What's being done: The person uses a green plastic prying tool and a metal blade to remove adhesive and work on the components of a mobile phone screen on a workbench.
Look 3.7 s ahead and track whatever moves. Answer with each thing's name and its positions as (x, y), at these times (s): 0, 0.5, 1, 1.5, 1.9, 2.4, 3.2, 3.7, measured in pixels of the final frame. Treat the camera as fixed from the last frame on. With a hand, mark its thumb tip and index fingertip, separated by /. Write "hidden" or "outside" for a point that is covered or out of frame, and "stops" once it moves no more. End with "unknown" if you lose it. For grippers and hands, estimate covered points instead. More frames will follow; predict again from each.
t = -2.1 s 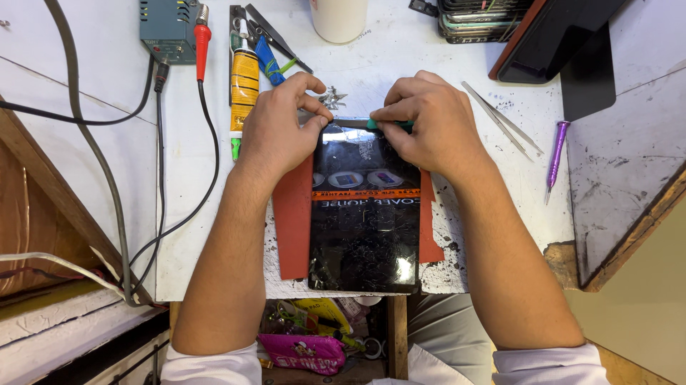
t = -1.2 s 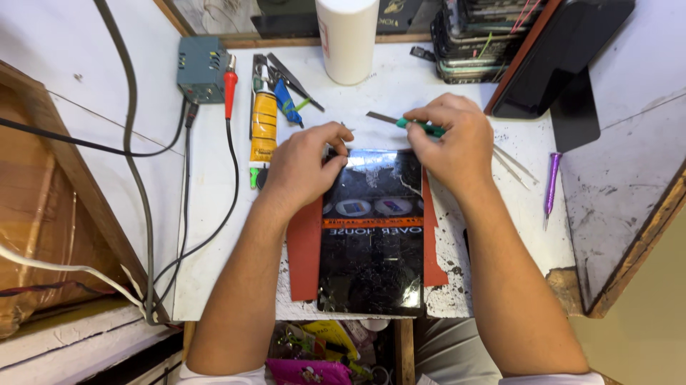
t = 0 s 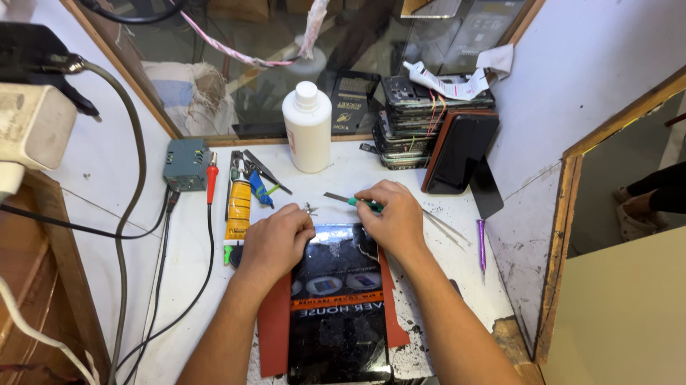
right hand: (361, 205)/(358, 199) (359, 206)/(357, 199) (356, 207)/(354, 200) (354, 207)/(352, 201) (354, 206)/(351, 200) (343, 219)/(350, 208) (342, 223)/(349, 214) (342, 223)/(349, 215)

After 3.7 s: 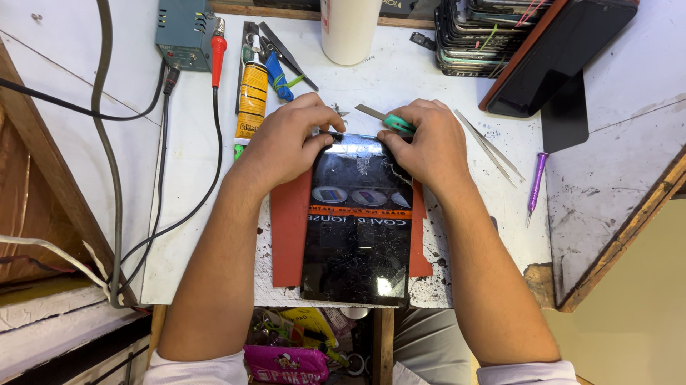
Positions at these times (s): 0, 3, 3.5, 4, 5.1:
green-handled metal blade tool: (391, 121) (370, 114) (400, 110) (398, 111) (428, 83)
left hand: (330, 139)/(338, 131) (315, 119)/(313, 115) (336, 119)/(328, 112) (338, 114)/(332, 115) (321, 108)/(337, 103)
right hand: (381, 135)/(390, 126) (365, 125)/(374, 118) (388, 117)/(399, 123) (386, 116)/(398, 123) (426, 86)/(434, 83)

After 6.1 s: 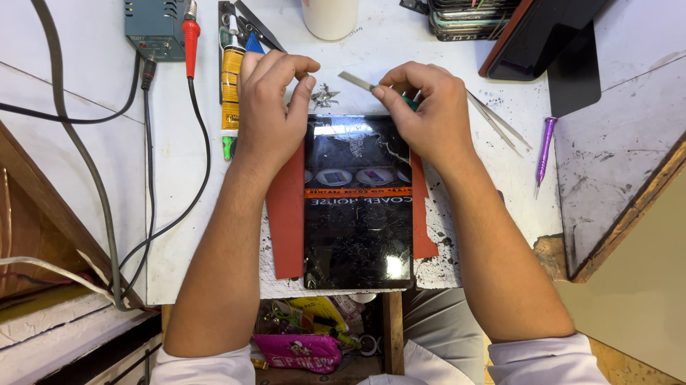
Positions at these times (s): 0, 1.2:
green-handled metal blade tool: (384, 91) (352, 88)
left hand: (309, 78)/(314, 69) (298, 100)/(291, 105)

